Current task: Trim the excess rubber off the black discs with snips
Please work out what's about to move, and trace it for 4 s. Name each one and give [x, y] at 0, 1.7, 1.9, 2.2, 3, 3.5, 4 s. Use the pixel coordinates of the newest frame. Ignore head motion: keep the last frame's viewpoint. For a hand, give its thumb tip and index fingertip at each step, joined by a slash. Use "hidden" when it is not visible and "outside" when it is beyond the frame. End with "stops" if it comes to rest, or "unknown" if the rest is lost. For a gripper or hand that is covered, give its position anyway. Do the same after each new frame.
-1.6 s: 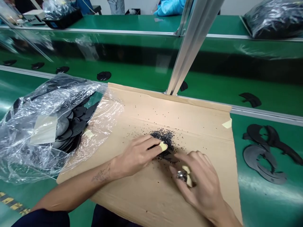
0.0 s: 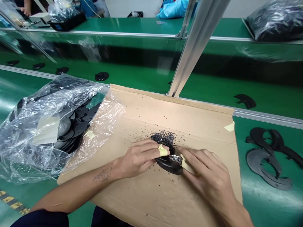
metal snips with yellow taped handles: [181, 162] hidden hidden [188, 157] [194, 166] [202, 165] [208, 158]
black rubber disc assembly: [169, 164] [176, 170] [164, 139] [147, 75] [135, 75] stops
curved black rubber piece: [186, 89] [186, 89] [186, 89] [186, 89] [177, 128] [194, 162] [198, 159]
left hand: [158, 152]/[173, 151] [173, 154]/[173, 157] [164, 131]/[161, 129] [148, 70]/[147, 69] [164, 112]/[163, 114] [110, 111]/[114, 115] [89, 111]/[98, 110]

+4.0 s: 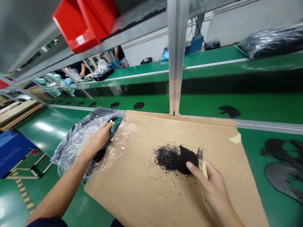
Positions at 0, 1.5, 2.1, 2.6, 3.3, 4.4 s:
metal snips with yellow taped handles: [202, 164] [196, 169] [188, 176] [187, 177] [185, 178] [190, 172]
curved black rubber piece: [187, 160] [172, 165] [171, 166] [170, 168] [168, 168] [168, 165]
left hand: [111, 130]/[117, 129] [166, 160]/[169, 156] [168, 165]/[172, 157] [168, 167]/[171, 158] [169, 171]/[172, 158] [167, 167]/[169, 157]
right hand: [187, 158]/[184, 153] [179, 163]/[180, 158] [178, 168]/[175, 167] [178, 170]/[174, 167] [178, 171]/[173, 168] [178, 166]/[176, 162]

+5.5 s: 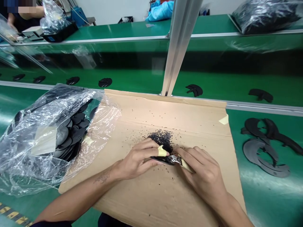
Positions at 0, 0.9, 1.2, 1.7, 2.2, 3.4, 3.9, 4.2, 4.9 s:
metal snips with yellow taped handles: [180, 162] [181, 166] [178, 175] [180, 160] [178, 160] [185, 163] [182, 160] [173, 162] [174, 162]
curved black rubber piece: [167, 160] [163, 157] [168, 154] [167, 160] [166, 161] [164, 158] [147, 102] [137, 86] [129, 84]
curved black rubber piece: [195, 90] [195, 90] [195, 90] [195, 90] [195, 90] [195, 90] [195, 90] [195, 90] [191, 84]
small black oval disc: [159, 158] [157, 155] [158, 156] [159, 157] [158, 157] [157, 156] [143, 104] hidden hidden
left hand: [163, 160]/[172, 153] [163, 157]/[166, 150] [154, 151]/[163, 149] [158, 155]/[167, 153] [159, 156]/[166, 154] [161, 157]/[170, 149] [148, 98]/[150, 98] [149, 78]/[147, 77] [165, 79]/[158, 83]
right hand: [181, 155]/[173, 149] [174, 158]/[169, 154] [177, 163]/[168, 158] [179, 154]/[171, 147] [182, 152]/[174, 145] [180, 157]/[176, 153] [189, 157]/[181, 153] [181, 161]/[179, 163] [180, 163]/[178, 159]

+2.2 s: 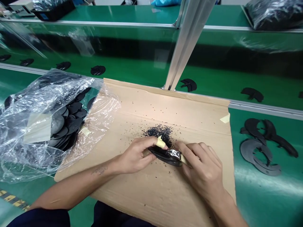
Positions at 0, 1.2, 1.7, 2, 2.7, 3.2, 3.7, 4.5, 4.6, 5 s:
metal snips with yellow taped handles: [178, 156] [185, 159] [182, 156] [173, 157] [173, 157] [177, 166] [190, 158] [198, 158] [199, 158] [192, 159]
curved black rubber piece: [167, 156] [166, 154] [154, 94] [142, 78] [130, 74] [112, 69] stops
curved black rubber piece: [189, 84] [189, 84] [189, 84] [189, 84] [158, 76] [165, 153] [174, 143] [178, 155] [179, 155] [173, 153]
small black oval disc: [159, 152] [158, 150] [145, 96] hidden hidden hidden hidden hidden hidden hidden
left hand: [159, 151]/[166, 149] [162, 152]/[171, 144] [152, 90]/[153, 90] [153, 69]/[151, 68] [170, 71]/[163, 75] [154, 146]/[162, 149] [90, 102]/[90, 102] [168, 145]/[169, 135] [166, 145]/[169, 133] [165, 147]/[169, 137]
right hand: [183, 148]/[175, 141] [180, 153]/[177, 149] [189, 153]/[181, 149] [181, 157]/[179, 158] [179, 159]/[177, 154] [182, 160]/[171, 154] [185, 154]/[181, 148] [181, 152]/[176, 142] [179, 153]/[175, 143] [173, 152]/[173, 148]

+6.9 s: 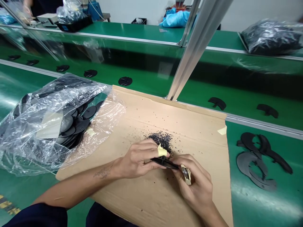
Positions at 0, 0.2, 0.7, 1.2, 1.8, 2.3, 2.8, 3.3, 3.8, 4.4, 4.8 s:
metal snips with yellow taped handles: [186, 174] [184, 172] [188, 168] [179, 164] [179, 161] [183, 160] [176, 174] [178, 164] [178, 164] [178, 158] [179, 157]
curved black rubber piece: [167, 163] [165, 163] [163, 157] [166, 161] [161, 160] [161, 153] [165, 158] [168, 168] [168, 168] [166, 163] [166, 159]
small black oval disc: [159, 161] [157, 160] [156, 155] [161, 159] [155, 159] [155, 151] [159, 157] [163, 163] [163, 163] [162, 160] [164, 158]
left hand: [167, 165]/[173, 155] [166, 163]/[172, 155] [166, 161]/[167, 151] [165, 162]/[172, 158] [165, 163]/[170, 157] [162, 154]/[167, 145] [156, 150]/[166, 150] [156, 157]/[171, 158] [158, 157]/[172, 158] [161, 159]/[171, 155] [159, 158]/[173, 153]
right hand: [174, 165]/[172, 165] [173, 164]/[170, 163] [176, 161]/[175, 158] [176, 160]/[169, 151] [183, 157]/[173, 151] [174, 157]/[171, 149] [178, 163]/[170, 162] [178, 158]/[171, 151] [177, 157]/[171, 150] [183, 154]/[175, 148] [186, 155]/[177, 145]

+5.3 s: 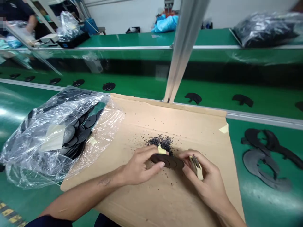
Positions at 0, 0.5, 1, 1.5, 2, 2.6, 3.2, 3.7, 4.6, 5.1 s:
metal snips with yellow taped handles: [196, 166] [188, 166] [182, 166] [179, 162] [186, 160] [222, 164] [214, 155] [205, 168] [197, 164] [194, 160]
curved black rubber piece: [169, 161] [173, 157] [145, 85] [137, 88] stops
curved black rubber piece: [193, 98] [193, 98] [193, 98] [193, 98] [196, 97] [197, 151] [193, 149] [185, 160] [179, 160] [177, 159]
small black oval disc: hidden hidden hidden hidden hidden hidden [99, 115] [128, 135] [167, 152] [157, 151]
left hand: [165, 162]/[169, 154] [165, 153]/[173, 154] [149, 84]/[149, 83] [150, 87]/[149, 89] [206, 105]/[202, 100] [188, 143]/[186, 140] [100, 117]/[98, 114] [133, 130]/[135, 120] [164, 145]/[167, 149] [163, 151]/[163, 143]

